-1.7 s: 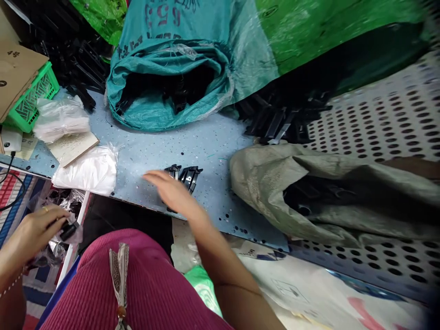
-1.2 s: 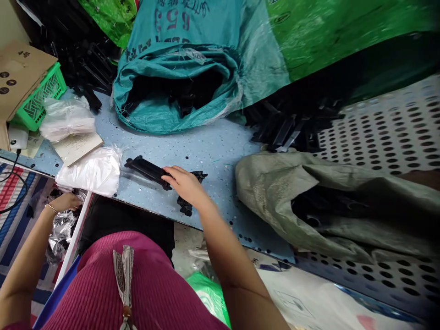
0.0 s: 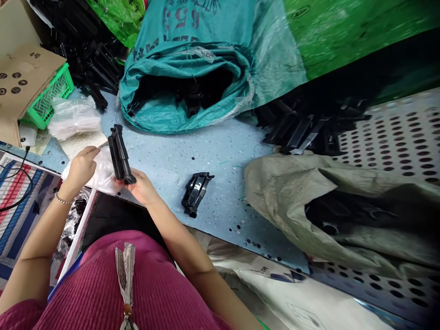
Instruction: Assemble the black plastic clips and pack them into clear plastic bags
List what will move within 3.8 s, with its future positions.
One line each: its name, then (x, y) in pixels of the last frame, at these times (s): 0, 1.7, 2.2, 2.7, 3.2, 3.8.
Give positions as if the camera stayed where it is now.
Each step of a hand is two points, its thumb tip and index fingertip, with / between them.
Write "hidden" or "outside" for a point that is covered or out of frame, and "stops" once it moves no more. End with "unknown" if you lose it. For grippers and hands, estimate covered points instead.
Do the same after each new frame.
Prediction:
black plastic clip set: (197, 193) (164, 179) (157, 167) (121, 147) (129, 167) (113, 183)
left hand: (91, 162)/(101, 153) (100, 207)/(99, 210) (111, 169)/(105, 170) (104, 172)/(101, 170) (91, 166)/(102, 153) (94, 176)/(108, 158)
right hand: (125, 174)/(120, 177) (177, 184)/(175, 180) (159, 178)/(155, 178) (121, 161)/(117, 165) (124, 181)/(118, 185) (119, 191)/(113, 192)

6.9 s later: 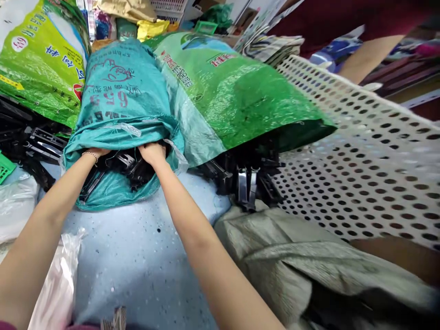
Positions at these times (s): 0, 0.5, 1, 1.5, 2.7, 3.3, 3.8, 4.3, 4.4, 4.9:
black plastic clip set: hidden hidden (88, 322) outside outside stops
black plastic clip set: hidden hidden hidden hidden (88, 311) (106, 288) outside stops
right hand: (140, 143)/(143, 142) (136, 196)/(135, 184) (105, 254)/(104, 235) (107, 314)/(108, 316) (108, 302)/(110, 314) (124, 192)/(140, 181) (96, 315)/(102, 290) (120, 281)/(119, 285) (114, 300)/(112, 297) (126, 191)/(132, 179)

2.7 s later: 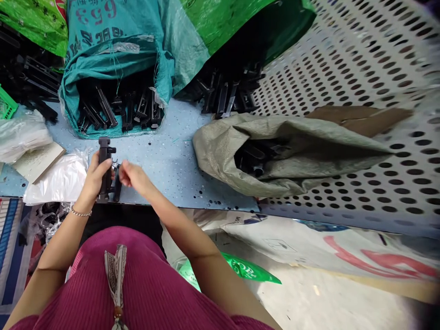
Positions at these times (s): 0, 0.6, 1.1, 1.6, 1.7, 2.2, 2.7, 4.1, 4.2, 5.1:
black plastic clip set: (105, 169) (116, 178) (146, 181) stops
black plastic clip set: hidden hidden (111, 153) (115, 168) (107, 167) (108, 179) (114, 182) stops
black plastic clip set: hidden hidden hidden hidden hidden hidden (106, 151) (110, 187) (110, 187) (123, 180)
black plastic clip set: hidden hidden hidden hidden hidden hidden hidden (107, 151) (105, 150) (104, 172)
left hand: (113, 160)/(110, 152) (113, 172)/(105, 163) (117, 145)/(108, 137) (119, 159)/(115, 153) (113, 153)/(114, 154) (106, 163)/(108, 163) (109, 139)/(117, 144) (103, 144)/(111, 138) (114, 149)/(114, 143) (112, 167)/(112, 165)
right hand: (118, 162)/(120, 178) (123, 112)/(135, 104) (111, 170)/(113, 164) (125, 140)/(125, 160) (121, 152)/(121, 169) (124, 111)/(128, 104) (114, 168)/(110, 158) (117, 157)/(115, 166) (122, 152)/(122, 162) (125, 189)/(122, 174)

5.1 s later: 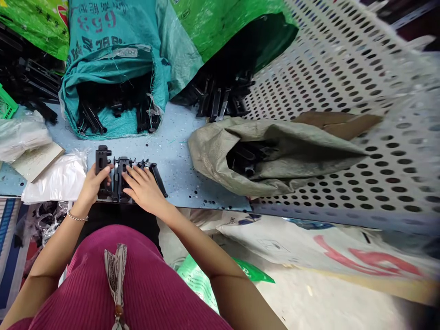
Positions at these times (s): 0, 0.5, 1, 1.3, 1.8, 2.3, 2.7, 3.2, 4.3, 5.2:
black plastic clip set: (122, 179) (127, 184) (85, 175) (85, 175) (85, 175) (85, 175) (85, 175) (100, 186) (47, 159) (62, 188)
black plastic clip set: (103, 171) (101, 178) (103, 162) (82, 151) (76, 158) (74, 185) (69, 187) hidden hidden hidden
left hand: (111, 166)/(110, 165) (102, 167)/(111, 173) (78, 181)/(78, 184) (68, 179)/(62, 180) (59, 179)/(57, 178) (54, 178)/(62, 162) (85, 217)/(90, 194) (55, 226)/(52, 227) (68, 180)/(58, 179) (60, 188)/(66, 169)
right hand: (123, 188)/(120, 173) (124, 181)/(120, 166) (110, 172)/(107, 174) (83, 164)/(79, 170) (78, 168)/(78, 172) (81, 191)/(85, 201) (76, 198)/(80, 206) (115, 169)/(104, 170) (72, 166)/(74, 170) (86, 192)/(82, 196)

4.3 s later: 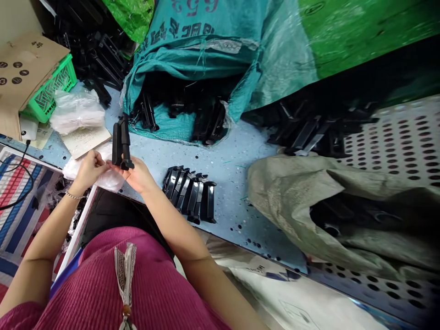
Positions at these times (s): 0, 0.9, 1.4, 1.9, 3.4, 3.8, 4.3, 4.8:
black plastic clip set: (176, 188) (176, 188) (176, 188) (148, 175) (141, 139) (135, 143) (126, 152) (117, 180)
black plastic clip set: (122, 143) (122, 178) (76, 200) hidden hidden hidden hidden hidden
clear plastic bag: (107, 171) (110, 164) (73, 194) hidden hidden hidden hidden hidden
clear plastic bag: hidden hidden hidden hidden (106, 158) (108, 167) (106, 169) (108, 165)
left hand: (107, 166)/(99, 162) (99, 172)/(111, 155) (81, 218)/(92, 212) (98, 191)/(97, 192) (116, 168)/(114, 169) (108, 169)/(105, 172) (97, 168)/(103, 168) (93, 167)/(102, 150)
right hand: (122, 155)/(120, 159) (121, 183)/(117, 187) (161, 190)/(148, 182) (165, 175)/(155, 170) (137, 159)/(137, 160) (133, 162)/(132, 164) (121, 168)/(121, 167) (121, 192)/(117, 194)

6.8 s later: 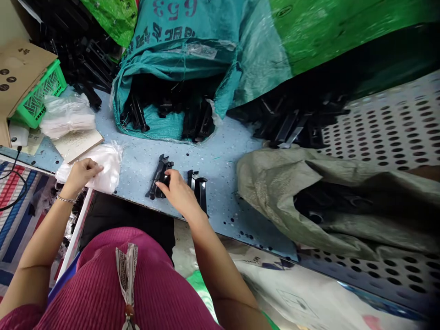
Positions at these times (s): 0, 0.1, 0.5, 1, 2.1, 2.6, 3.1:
black plastic clip set: (199, 192) (199, 192) (199, 192) (199, 192) (192, 191) (135, 160) (114, 160)
black plastic clip set: (160, 178) (163, 184) (120, 169) (114, 185) hidden hidden hidden
left hand: (104, 168)/(95, 171) (99, 169)/(89, 169) (108, 177)/(101, 174) (87, 171)/(96, 159) (96, 201)/(92, 203) (104, 168)/(100, 172) (98, 170)/(95, 165)
right hand: (161, 184)/(166, 173) (164, 189)/(169, 177) (121, 175)/(117, 172) (119, 195)/(117, 195) (189, 202)/(189, 197) (132, 172)/(132, 173) (113, 170)/(114, 169)

